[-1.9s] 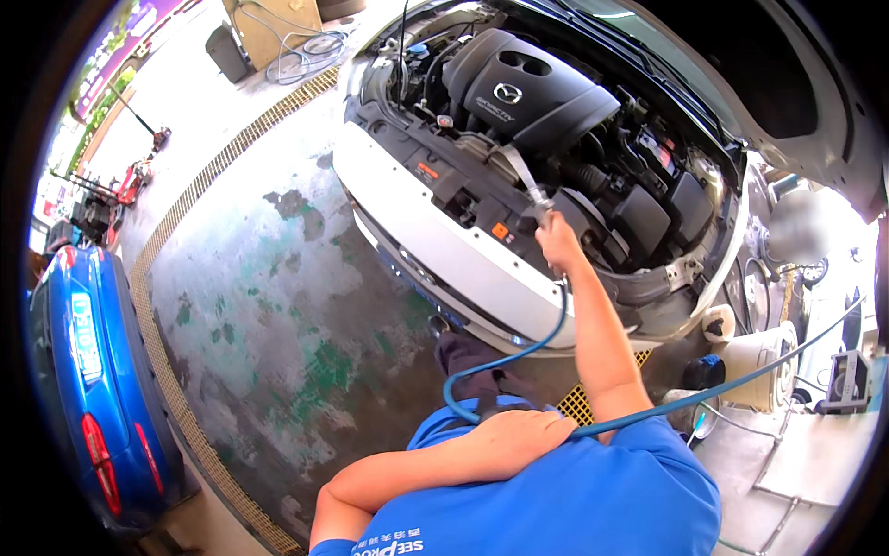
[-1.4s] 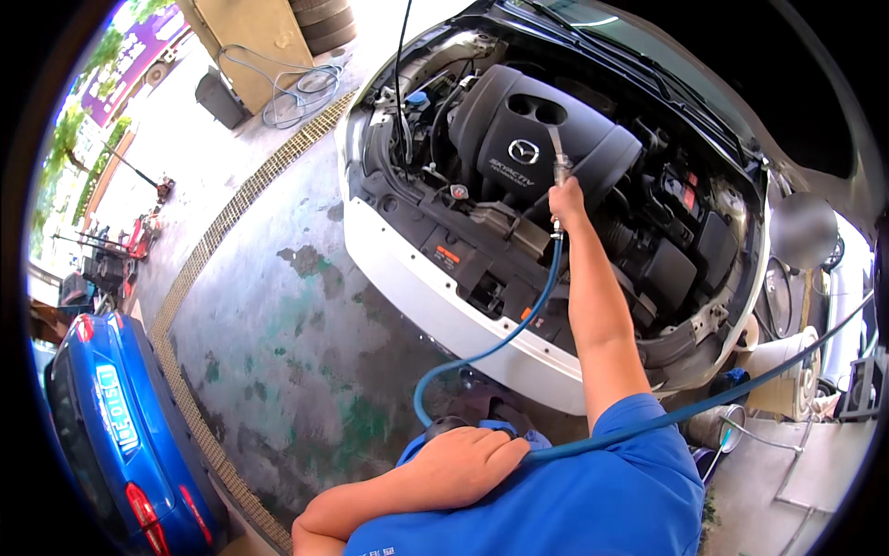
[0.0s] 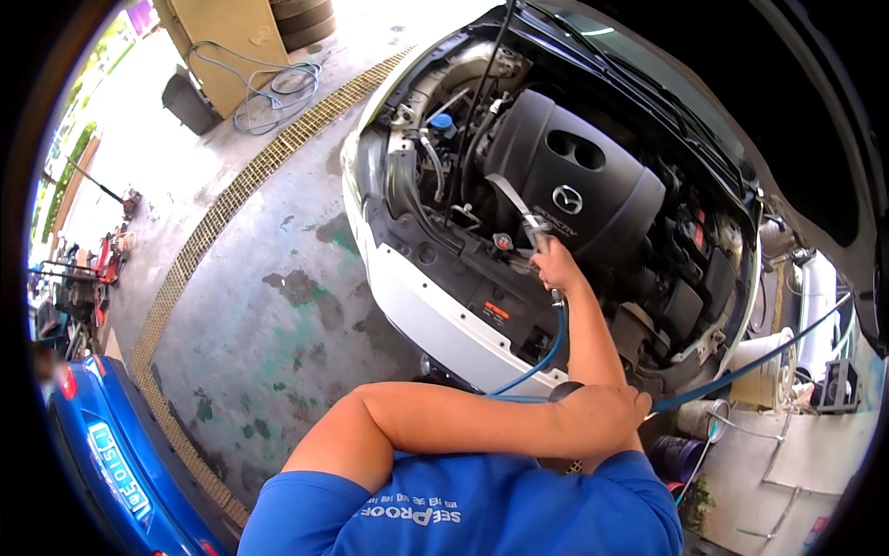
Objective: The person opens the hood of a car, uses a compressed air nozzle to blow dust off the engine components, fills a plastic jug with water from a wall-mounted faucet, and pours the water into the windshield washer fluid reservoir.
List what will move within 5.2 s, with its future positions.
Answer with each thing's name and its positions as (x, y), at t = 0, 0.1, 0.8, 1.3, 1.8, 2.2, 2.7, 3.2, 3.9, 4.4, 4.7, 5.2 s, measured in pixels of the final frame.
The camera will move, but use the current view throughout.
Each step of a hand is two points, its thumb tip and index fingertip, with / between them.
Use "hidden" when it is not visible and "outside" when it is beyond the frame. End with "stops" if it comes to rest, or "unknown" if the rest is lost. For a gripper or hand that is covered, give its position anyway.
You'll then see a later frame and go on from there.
metal air blow gun: (535, 228) (547, 250) (527, 350) (566, 377) (619, 434) (642, 464) (678, 448) (723, 387) (645, 311) (684, 377) (677, 430) (699, 456)
blue air hose: (674, 402) (669, 408) (649, 432) (635, 465) (628, 464) (620, 471) (615, 476) (630, 489) (636, 474) (631, 465) (657, 466) (703, 490)
left hand: (617, 426)/(632, 404) (617, 429)/(629, 409) (602, 456)/(613, 440) (614, 487)/(613, 472) (609, 496)/(616, 480) (611, 506)/(619, 488) (619, 506)/(617, 497) (636, 516)/(635, 511) (634, 499)/(634, 487) (638, 485)/(635, 480) (664, 489)/(658, 484) (706, 503)/(705, 499)
right hand: (534, 253)/(536, 252) (544, 278)/(548, 271) (547, 367)/(549, 352) (563, 407)/(565, 396) (603, 456)/(608, 448) (631, 475)/(634, 471) (663, 459)/(667, 455) (710, 400)/(713, 398) (645, 340)/(649, 330) (665, 396)/(670, 389) (673, 447)/(676, 444) (698, 465)/(698, 464)

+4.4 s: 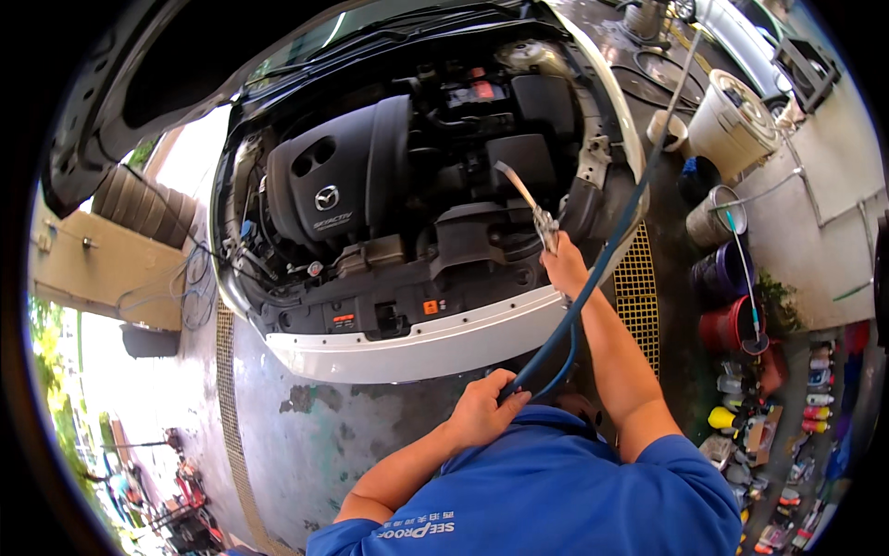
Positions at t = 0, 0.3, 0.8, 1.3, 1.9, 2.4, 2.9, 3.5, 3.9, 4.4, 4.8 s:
metal air blow gun: (543, 222) (612, 274) (679, 275) (710, 182) (689, 95) (634, 41) (654, 38) outside outside outside outside
blue air hose: (531, 367) (601, 337) (727, 306) (745, 185) (746, 126) (719, 71) (671, 38) outside outside outside outside
left hand: (525, 394)/(519, 390) (606, 366)/(594, 365) (731, 325)/(724, 321) (754, 200)/(747, 196) (750, 142)/(744, 140) (720, 88)/(715, 86) (672, 35)/(669, 35) (633, 5)/(631, 4) outside/(641, 0) stops
right hand: (538, 260)/(543, 247) (626, 295)/(630, 287) (687, 285)/(689, 282) (721, 205)/(723, 205) (700, 107)/(699, 104) (647, 48)/(643, 51) (658, 44)/(658, 45) outside outside outside outside

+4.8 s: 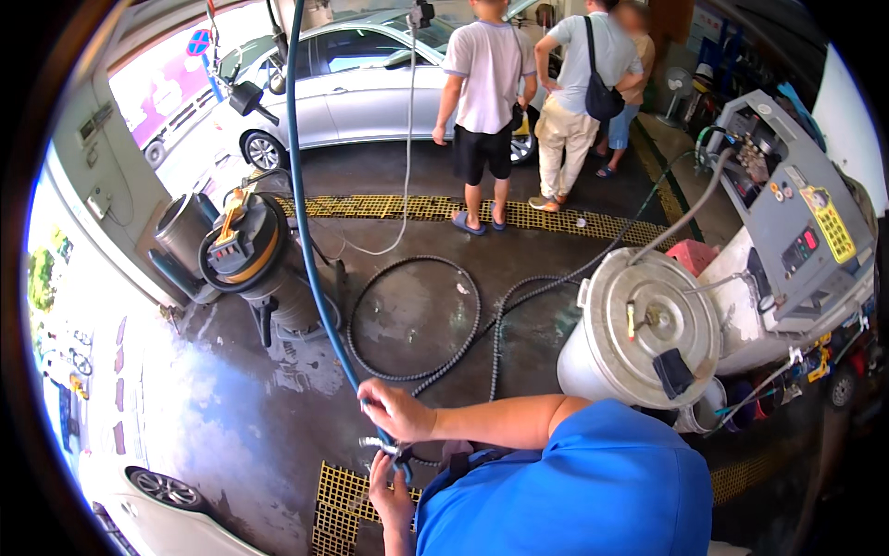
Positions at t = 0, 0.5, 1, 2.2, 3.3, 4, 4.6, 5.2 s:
metal air blow gun: (386, 446) (326, 180) hidden hidden hidden hidden hidden hidden
blue air hose: (344, 361) (320, 93) (303, 155) hidden hidden hidden hidden hidden
left hand: (396, 474)/(386, 460) (394, 495)/(392, 497) (407, 485)/(407, 487) (591, 533)/(591, 531) (660, 459)/(657, 459) (722, 433)/(718, 437) (785, 412)/(783, 414) (778, 399)/(775, 401)
right hand: (368, 405)/(363, 394) (325, 121)/(326, 107) (292, 190)/(296, 176) (487, 534)/(481, 531) (687, 547)/(686, 546) (731, 518)/(728, 522) (776, 493)/(777, 494) (796, 459)/(795, 461)

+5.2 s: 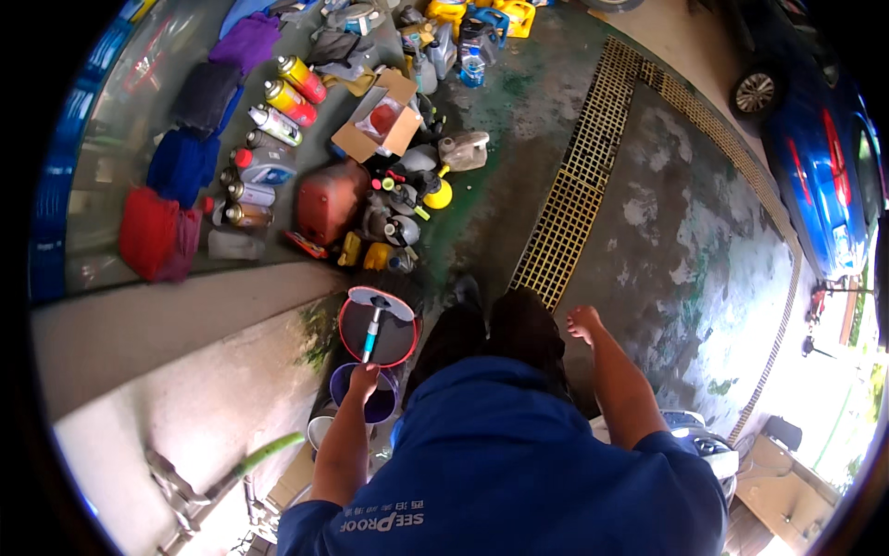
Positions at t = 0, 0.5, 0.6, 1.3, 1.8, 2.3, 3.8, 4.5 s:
translucent plastic jug: (464, 150) (464, 150) (464, 150) (497, 143) (577, 153) (543, 163) (341, 380) (320, 394)
left hand: (380, 364)/(381, 367) (439, 386)/(447, 392) (467, 397)/(475, 400) (543, 368)/(547, 371) (576, 331)/(578, 337) (602, 327)/(597, 328) (228, 489)/(209, 497) (157, 454)/(156, 453)
right hand: (573, 307)/(570, 315) (529, 188)/(538, 193) (514, 166)/(523, 167) (507, 159)/(513, 154) (589, 158)/(594, 155) (560, 165)/(562, 160) (327, 376)/(337, 378) (303, 394)/(319, 388)

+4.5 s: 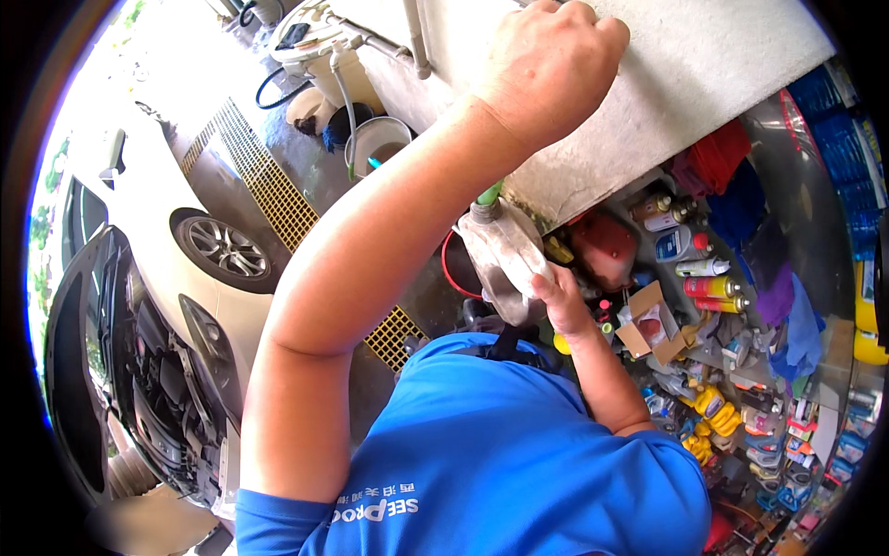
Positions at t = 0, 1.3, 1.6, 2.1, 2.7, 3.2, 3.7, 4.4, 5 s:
translucent plastic jug: (506, 260) (508, 273) (508, 277) (511, 277) (512, 276) (510, 272) stops
white faucet handle: (563, 35) (550, 36) (549, 36) (537, 28) (548, 30) (534, 33) (527, 35) (507, 36) (486, 38)
left hand: (605, 46)/(603, 43) (591, 56)/(602, 38) (593, 60)/(605, 46) (592, 67)/(610, 46) (594, 67)/(607, 51) (591, 67)/(612, 48) (587, 71)/(614, 52) (599, 70)/(616, 44) (550, 71)/(597, 46)
right hand: (535, 277)/(515, 269) (539, 267)/(521, 259) (542, 263)/(527, 262) (544, 262)/(529, 260) (545, 257)/(530, 258) stops

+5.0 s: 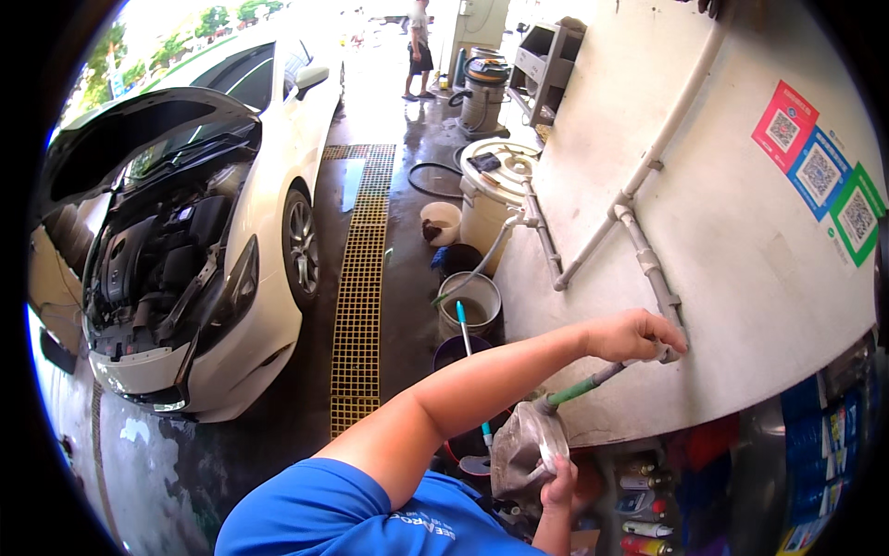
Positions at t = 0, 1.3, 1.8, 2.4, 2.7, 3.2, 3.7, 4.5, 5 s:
translucent plastic jug: (528, 448) (298, 478) (157, 467) (92, 452) (67, 417) (59, 353) (62, 329) (67, 322) (68, 322)
white faucet handle: (664, 347) (566, 446) hidden hidden hidden hidden hidden hidden hidden
left hand: (652, 351)/(680, 349) outside outside outside unknown
right hand: (560, 457)/(549, 453) (305, 471)/(304, 471) (158, 467)/(164, 468) (88, 441)/(93, 447) (65, 409)/(68, 409) (58, 351)/(60, 345) (61, 325)/(64, 322) stops

